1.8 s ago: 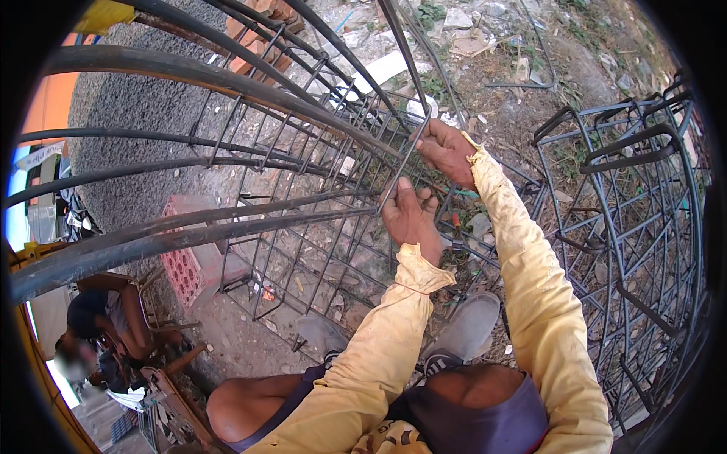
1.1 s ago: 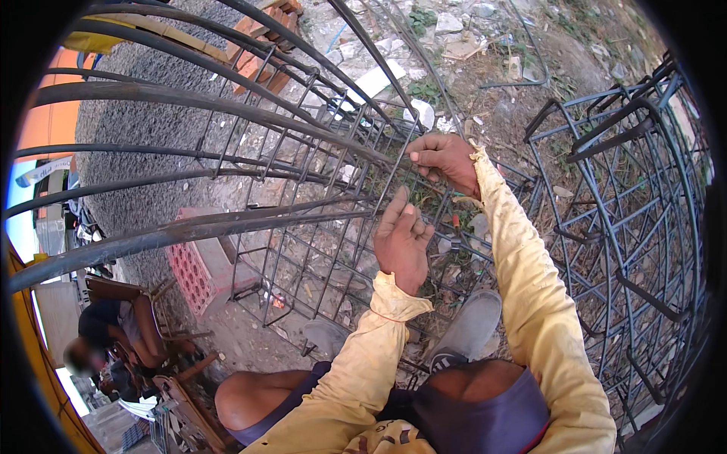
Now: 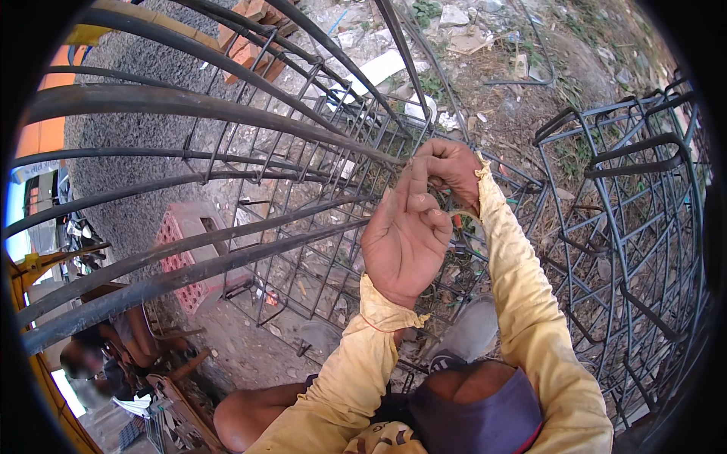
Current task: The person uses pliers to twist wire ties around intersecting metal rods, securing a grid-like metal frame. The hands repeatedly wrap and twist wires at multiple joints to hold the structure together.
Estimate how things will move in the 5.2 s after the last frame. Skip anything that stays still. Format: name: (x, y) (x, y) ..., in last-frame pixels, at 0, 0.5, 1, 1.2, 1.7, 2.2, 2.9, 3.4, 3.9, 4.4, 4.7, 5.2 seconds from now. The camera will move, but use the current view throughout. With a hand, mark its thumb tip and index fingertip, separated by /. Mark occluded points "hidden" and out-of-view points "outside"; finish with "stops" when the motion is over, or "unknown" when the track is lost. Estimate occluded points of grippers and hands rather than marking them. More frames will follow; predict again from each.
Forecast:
thin wire tie: (416, 161) (404, 160) (396, 157) (392, 159) (400, 169) (398, 173) (410, 164) (413, 177) (412, 160) (415, 162) (414, 166) (420, 157)
left hand: (384, 189)/(415, 162) (291, 229)/(319, 217) (344, 161)/(363, 144) (376, 170)/(382, 160) (381, 174)/(382, 165) (383, 166)/(393, 161) (394, 157)/(399, 156) (400, 156)/(403, 153) (400, 155)/(405, 153) (400, 155)/(405, 152) (402, 156)/(407, 153) (401, 150)/(407, 148)
right hand: (415, 161)/(419, 165) (404, 154)/(424, 164) (401, 151)/(414, 159) (395, 151)/(412, 160) (410, 167)/(418, 158) (405, 193)/(411, 163) (423, 163)/(431, 161) (421, 188)/(429, 190) (427, 161)/(432, 163) (427, 170)/(432, 153) (423, 174)/(427, 159) (440, 154)/(440, 167)

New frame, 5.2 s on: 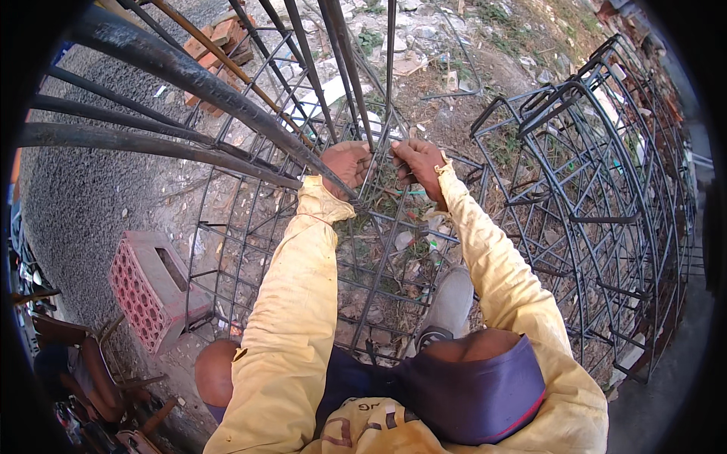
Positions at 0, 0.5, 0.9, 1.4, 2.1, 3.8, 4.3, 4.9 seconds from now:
pliers with orange-red handles: hidden hidden (458, 186) (435, 193) (440, 170) (437, 179) (431, 187) (441, 168)
right hand: (397, 147)/(397, 159) (414, 239)/(418, 214) (494, 134)/(475, 126) (446, 216)/(426, 175) (436, 180)/(420, 162) (432, 184)/(433, 192) (439, 206)/(445, 169) (446, 179)/(466, 188)

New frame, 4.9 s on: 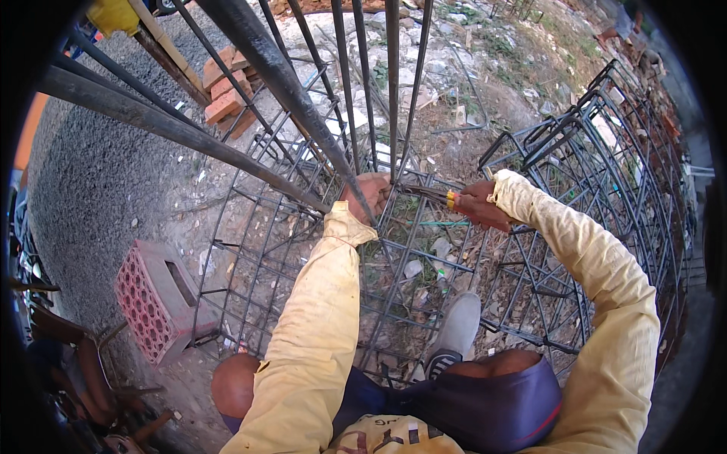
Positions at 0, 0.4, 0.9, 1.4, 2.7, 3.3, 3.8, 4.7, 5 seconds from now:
pliers with orange-red handles: (450, 199) (439, 206) (435, 201) (422, 216) (478, 264) (433, 200) (400, 215) stops
thin wire tie: hidden hidden hidden hidden hidden (398, 257) (390, 265) (343, 227) (342, 226)
left hand: (387, 179)/(389, 178) (379, 177)/(381, 176) (373, 178)/(378, 179) (370, 180)/(375, 179) (388, 266)/(404, 276) (397, 266)/(417, 268) (383, 257)/(390, 256) (324, 197)/(331, 199) (317, 207)/(323, 209)
right hand: (454, 209)/(472, 217) (452, 236)/(455, 221) (450, 218)/(457, 199) (439, 206)/(437, 235) (486, 274)/(479, 250) (435, 200)/(435, 186) (392, 274)/(385, 277) (352, 232)/(342, 237) (358, 239)/(346, 230)

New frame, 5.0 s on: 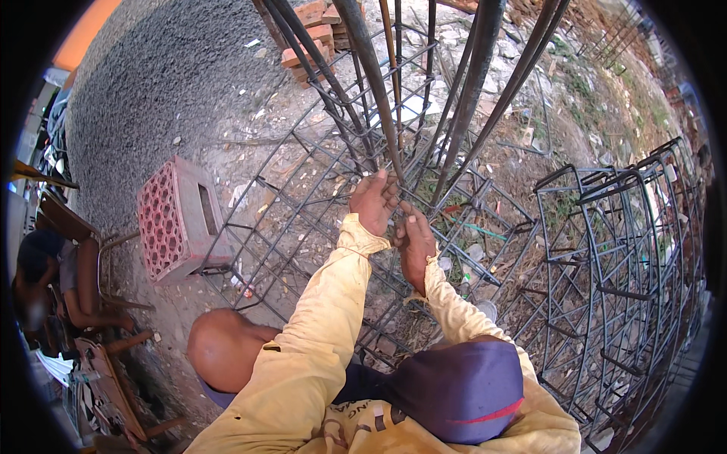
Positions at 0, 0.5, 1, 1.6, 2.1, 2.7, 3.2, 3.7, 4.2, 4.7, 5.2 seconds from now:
pliers with orange-red handles: (451, 209) (451, 209) (451, 209) (451, 209) (451, 209) (451, 209) (451, 209) (467, 211) (524, 213) (435, 291) (368, 230)
thin wire tie: (399, 199) (394, 195) (403, 192) (401, 187) (383, 188) (382, 191) (395, 193) (384, 182) (399, 191) (399, 184) (394, 185)
left hand: (380, 173)/(385, 177) (389, 203)/(388, 198) (407, 196)/(396, 190) (404, 173)/(399, 156) (380, 178)/(385, 170) (388, 186)/(387, 185) (390, 192)/(380, 196) (378, 187)/(374, 175) (388, 181)/(389, 198) (390, 187)/(390, 178) (380, 188)/(390, 178)
right hand: (410, 216)/(401, 205) (393, 196)/(383, 195) (391, 197)/(379, 191) (389, 201)/(383, 191) (383, 196)/(369, 192) (379, 192)/(368, 199) (385, 243)/(388, 243) (461, 215)/(467, 213) (527, 215)/(517, 214) (423, 289)/(415, 275) (363, 218)/(368, 214)

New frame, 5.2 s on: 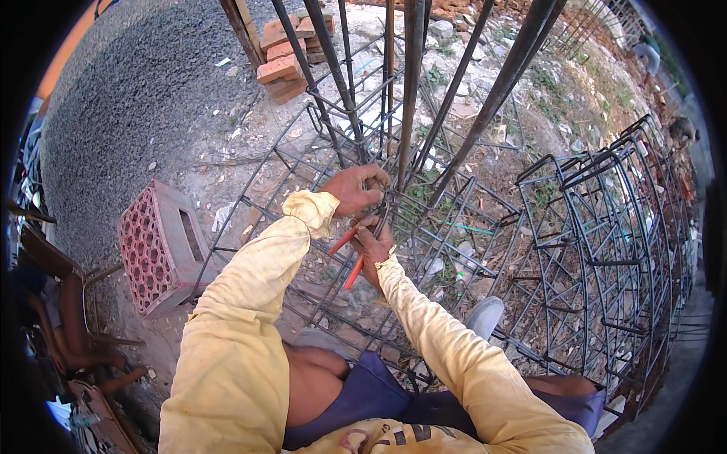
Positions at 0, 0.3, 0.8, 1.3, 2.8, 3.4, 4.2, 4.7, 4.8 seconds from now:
pliers with orange-red handles: (365, 238) (353, 231) (344, 230) (337, 215) (337, 212) (339, 223) stops
left hand: (376, 196)/(384, 185) (374, 198)/(384, 189) (373, 195)/(382, 186) (335, 239)/(346, 222) (315, 232)/(309, 217) (328, 256)/(318, 226) (328, 267)/(327, 246) (320, 248)/(307, 234) (325, 260)/(310, 241)
right hand: (360, 227)/(364, 223) (352, 215)/(356, 209) (344, 204)/(354, 202) (343, 185)/(336, 194) (339, 216)/(332, 210) (351, 184)/(343, 205) (350, 193)/(338, 211) (328, 196)/(337, 206) (334, 198)/(333, 212)

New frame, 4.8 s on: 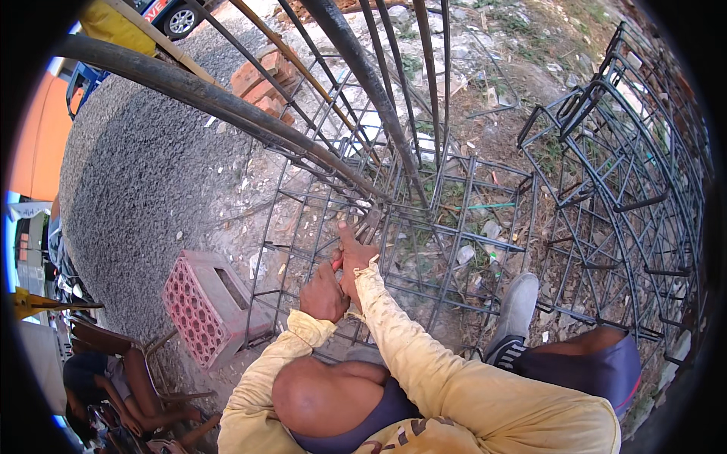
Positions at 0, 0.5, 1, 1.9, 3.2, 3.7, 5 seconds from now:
pliers with orange-red handles: (350, 244) (348, 245) (378, 276) (519, 204) (482, 188) stops
left hand: (348, 284)/(330, 271) (331, 280)/(314, 269) (354, 325)/(356, 291) (389, 284)/(397, 289) (475, 227)/(467, 229) (355, 192)/(365, 201) (386, 151)/(384, 150)
right hand: (338, 225)/(343, 238) (344, 222)/(345, 233) (358, 240)/(366, 252) (523, 216)/(515, 207) (473, 237)/(469, 239) (463, 233)/(459, 231) (414, 189)/(405, 181)

